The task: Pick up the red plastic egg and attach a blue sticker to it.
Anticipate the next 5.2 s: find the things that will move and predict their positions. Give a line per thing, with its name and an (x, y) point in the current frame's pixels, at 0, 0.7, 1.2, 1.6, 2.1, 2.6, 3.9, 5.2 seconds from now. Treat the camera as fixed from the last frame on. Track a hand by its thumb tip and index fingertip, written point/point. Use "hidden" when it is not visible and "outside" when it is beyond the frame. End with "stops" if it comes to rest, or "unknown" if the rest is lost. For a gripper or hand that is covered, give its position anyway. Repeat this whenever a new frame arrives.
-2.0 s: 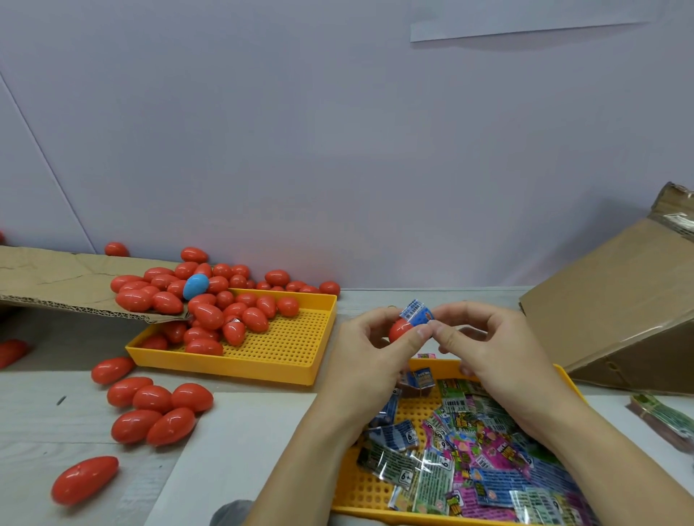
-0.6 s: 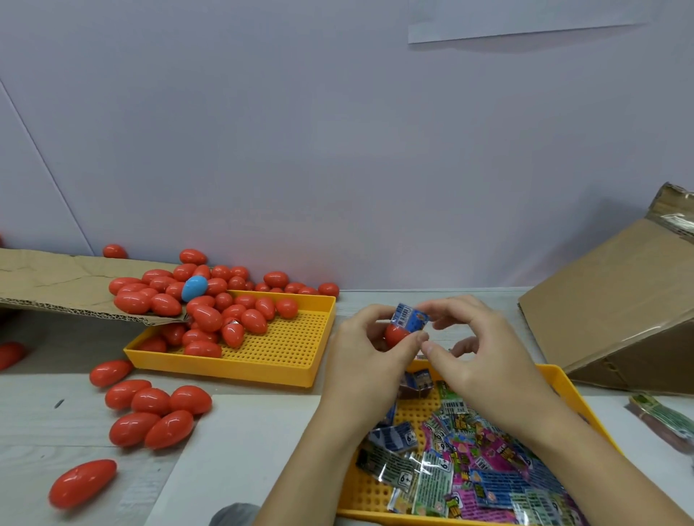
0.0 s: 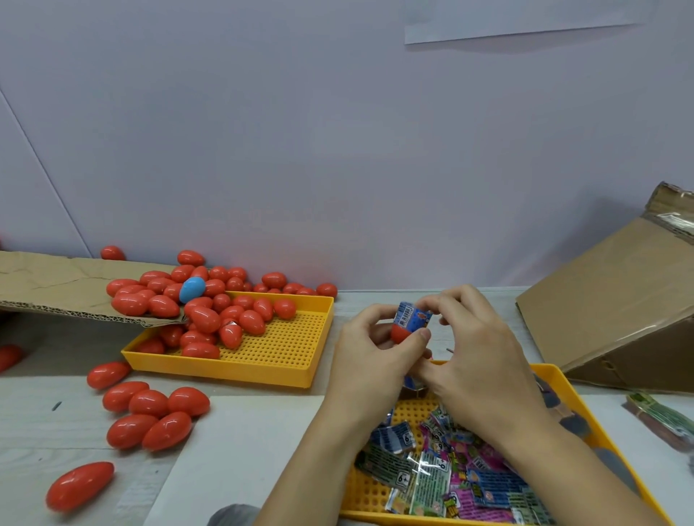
left hand: (428, 329)/(420, 309) (424, 321)/(429, 339) (424, 318)/(426, 344) (393, 308)/(427, 338) (409, 306)/(435, 349) (404, 308)/(440, 343) (389, 305)/(427, 324) (392, 314)/(416, 316)
right hand: (401, 351)/(409, 308) (400, 348)/(401, 306) (403, 353)/(394, 309) (401, 346)/(392, 315) (400, 349)/(390, 332) (395, 349)/(386, 322) (405, 332)/(398, 296) (405, 338)/(403, 291)

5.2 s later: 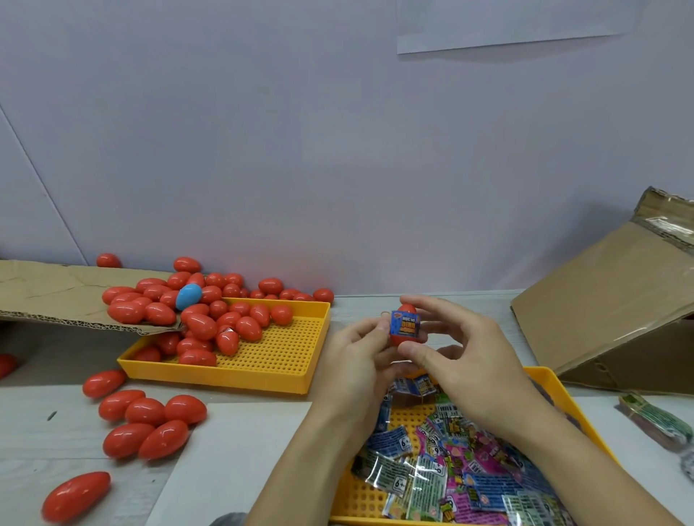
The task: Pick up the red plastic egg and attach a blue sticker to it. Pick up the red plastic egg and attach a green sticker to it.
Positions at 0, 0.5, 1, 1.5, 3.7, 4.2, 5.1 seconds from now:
red plastic egg: (406, 324) (413, 327) (410, 332) (443, 310) hidden hidden hidden
blue sticker sleeve: (404, 324) (413, 327) (410, 327) (436, 305) hidden hidden hidden
red plastic egg: (248, 329) (248, 329) (248, 329) (248, 329) hidden (378, 328) (388, 308)
left hand: (388, 320)/(411, 321) (403, 317)/(429, 335) (407, 320)/(414, 329) (360, 309)/(388, 325) (306, 309)/(295, 307) (366, 320)/(389, 303) (403, 307)/(400, 285)
right hand: (401, 342)/(398, 296) (403, 339)/(403, 296) (395, 344)/(399, 301) (438, 302)/(433, 302) (418, 365)/(414, 394) (391, 387)/(400, 407) (394, 313)/(388, 296)

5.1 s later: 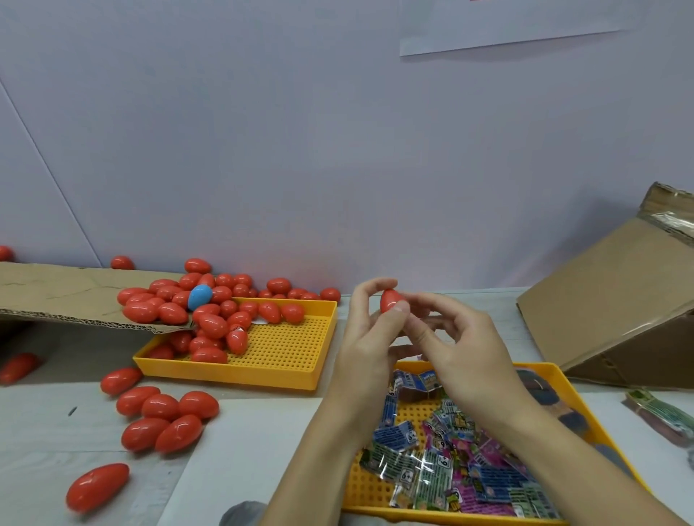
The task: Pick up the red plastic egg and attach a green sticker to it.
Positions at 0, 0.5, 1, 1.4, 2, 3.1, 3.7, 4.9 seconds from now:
red plastic egg: (393, 305) (400, 311) (392, 325) (334, 313) (334, 314) (375, 332) (365, 331) (371, 330)
green sticker sleeve: (390, 463) (390, 463) (390, 463) (390, 463) (382, 451) (423, 331) (406, 330) (415, 335)
left hand: (408, 304)/(404, 283) (391, 306)/(421, 299) (387, 308)/(422, 307) (346, 293)/(331, 293) (353, 303)/(340, 299) (424, 322)/(416, 325) (398, 323)/(401, 329) (407, 324)/(407, 331)
right hand: (399, 310)/(393, 294) (392, 327)/(394, 289) (379, 349)/(391, 301) (404, 344)/(385, 349) (371, 473)/(378, 436) (419, 320)/(404, 326) (411, 332)/(398, 307) (419, 323)/(429, 332)

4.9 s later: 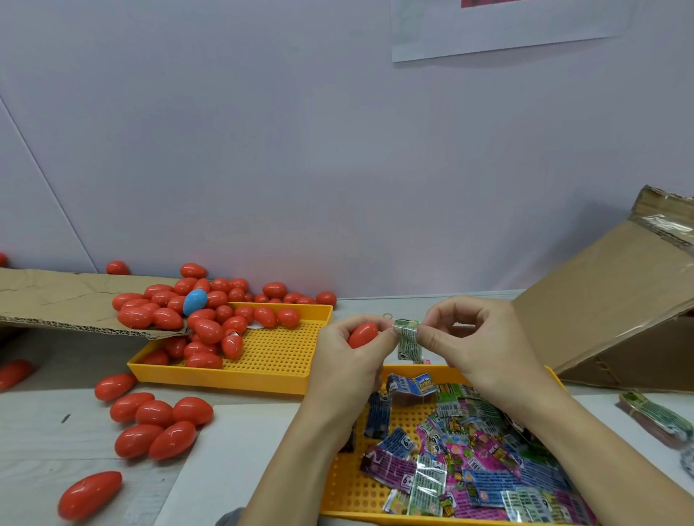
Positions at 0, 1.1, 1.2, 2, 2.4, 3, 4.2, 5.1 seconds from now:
red plastic egg: (363, 335) (378, 346) (378, 345) (362, 339) (370, 342) (395, 336) (402, 342) (393, 337)
green sticker sleeve: (408, 339) (422, 338) (422, 339) (406, 328) (417, 315) (412, 322) (416, 334) (408, 325)
left hand: (401, 328)/(401, 335) (416, 336)/(418, 338) (413, 334)/(415, 336) (401, 324)/(400, 328) (376, 320)/(384, 330) (409, 335)/(398, 318) (429, 347)/(411, 326) (416, 335)/(406, 319)
right hand: (411, 327)/(422, 336) (417, 309)/(440, 345) (415, 318)/(431, 344) (413, 327)/(405, 340) (426, 317)/(421, 320) (422, 318)/(417, 320) (415, 319)/(415, 324) (407, 335)/(407, 317)

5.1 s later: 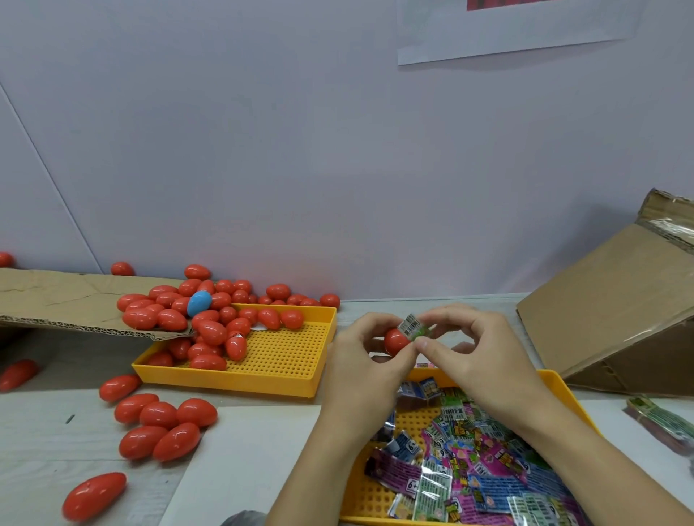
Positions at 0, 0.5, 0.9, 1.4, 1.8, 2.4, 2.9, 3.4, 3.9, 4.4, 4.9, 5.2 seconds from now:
green sticker sleeve: (413, 329) (404, 320) (410, 323) (397, 329) (399, 332) (400, 335) (401, 333) (401, 330) (405, 329) stops
left hand: (421, 338)/(411, 322) (414, 331)/(407, 316) (419, 337)/(408, 318) (420, 325)/(419, 324) (421, 332)/(419, 364) (387, 314)/(417, 333) (385, 309)/(428, 331) (382, 314)/(430, 335) (386, 320)/(415, 335) (387, 321)/(424, 334) (407, 324)/(432, 331) (405, 317)/(435, 328)
right hand: (412, 338)/(412, 320) (399, 349)/(406, 316) (392, 352)/(410, 322) (392, 359)/(393, 323) (395, 367)/(392, 322) (384, 358)/(378, 328) (386, 357)/(378, 328) (386, 357)/(383, 332) (390, 350)/(392, 309) (388, 353)/(391, 316) (391, 351)/(396, 319) (390, 352)/(393, 306)

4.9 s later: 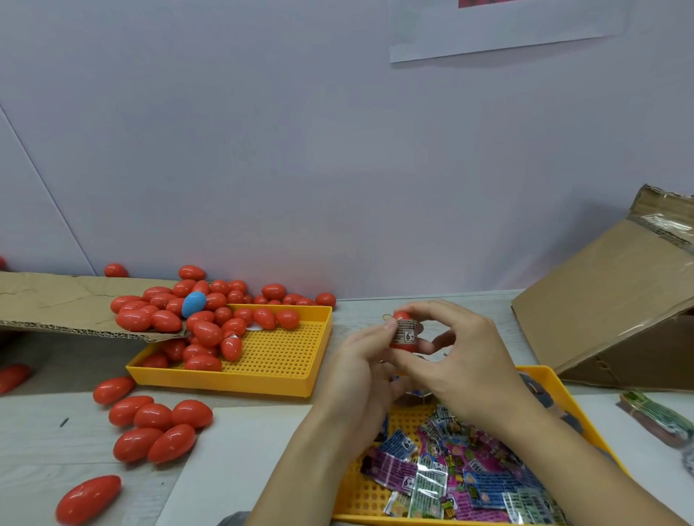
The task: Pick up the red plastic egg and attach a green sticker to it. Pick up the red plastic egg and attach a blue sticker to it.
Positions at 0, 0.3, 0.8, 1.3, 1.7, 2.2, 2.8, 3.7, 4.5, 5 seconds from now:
red plastic egg: (403, 331) (402, 330) (404, 335) (408, 336) (394, 326) (486, 293) hidden hidden hidden hidden
red plastic egg: (287, 320) (287, 320) (287, 320) (287, 320) (287, 320) (287, 320) (287, 320) hidden (392, 303) (378, 307)
left hand: (401, 322)/(426, 329) (399, 315)/(429, 326) (408, 325)/(430, 339) (405, 322)/(413, 335) (383, 315)/(406, 324) (368, 313)/(393, 327) (368, 318)/(397, 331) (288, 312)/(293, 307) (376, 298)/(392, 286) (370, 305)/(388, 300)
right hand: (386, 349)/(390, 317) (385, 350)/(387, 304) (387, 355)/(385, 317) (388, 355)/(396, 318) (378, 349)/(390, 317) (487, 283)/(472, 293) (448, 316)/(418, 313) (459, 308)/(434, 308) (393, 311)/(389, 290) (387, 316)/(379, 290)

